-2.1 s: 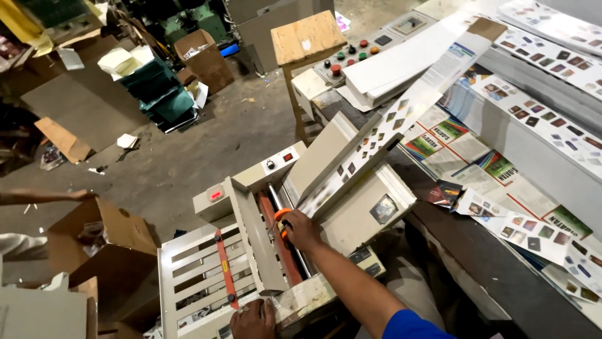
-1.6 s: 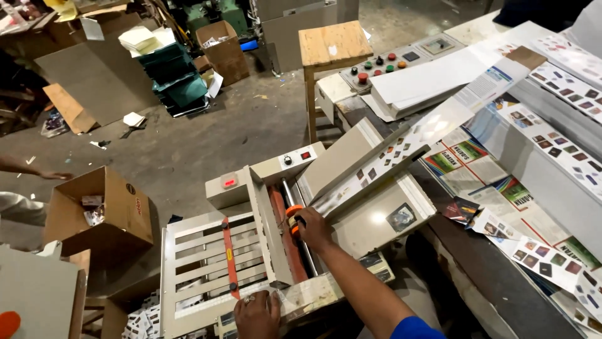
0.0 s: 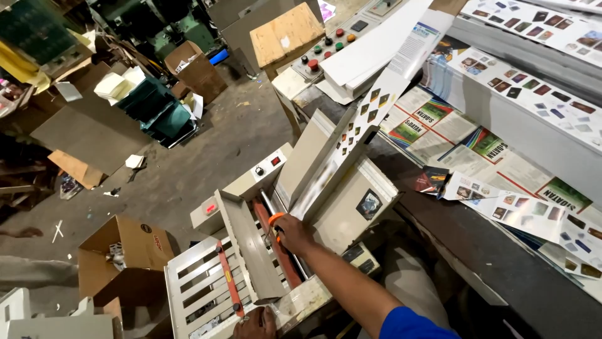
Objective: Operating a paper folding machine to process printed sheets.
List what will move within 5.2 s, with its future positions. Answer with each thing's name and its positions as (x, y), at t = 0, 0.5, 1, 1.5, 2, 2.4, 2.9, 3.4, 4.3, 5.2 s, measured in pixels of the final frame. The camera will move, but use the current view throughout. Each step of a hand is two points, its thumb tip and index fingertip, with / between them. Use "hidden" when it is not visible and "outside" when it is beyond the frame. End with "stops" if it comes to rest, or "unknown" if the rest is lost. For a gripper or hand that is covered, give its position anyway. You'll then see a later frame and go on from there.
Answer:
small black pad: (277, 228) (277, 227) (277, 227) (277, 226) (277, 227) (276, 228) (276, 229) (276, 228) (275, 229) (494, 180)
right hand: (283, 231)/(274, 226) (281, 232)/(272, 226) (280, 228)/(273, 225) (280, 229)/(274, 225) (279, 230)/(273, 226) (279, 230)/(271, 225) (281, 232)/(273, 227) (281, 230)/(272, 227) (279, 231)/(271, 227) (488, 182)/(498, 174)

